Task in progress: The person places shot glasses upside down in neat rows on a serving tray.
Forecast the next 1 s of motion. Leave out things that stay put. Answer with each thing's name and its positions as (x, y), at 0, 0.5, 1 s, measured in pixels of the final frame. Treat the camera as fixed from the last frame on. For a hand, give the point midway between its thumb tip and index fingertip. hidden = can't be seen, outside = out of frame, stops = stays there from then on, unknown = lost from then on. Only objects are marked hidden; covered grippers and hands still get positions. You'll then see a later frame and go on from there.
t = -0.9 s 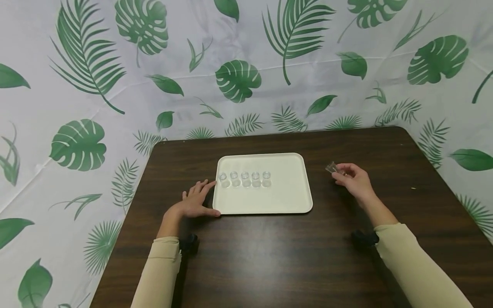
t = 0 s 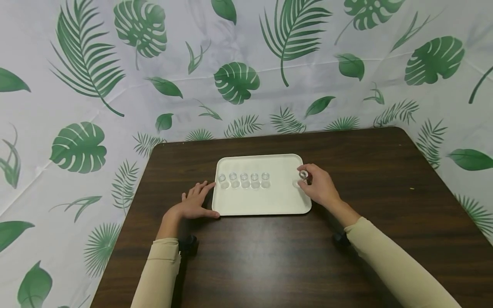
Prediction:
clear shot glass: (303, 177) (293, 179) hidden

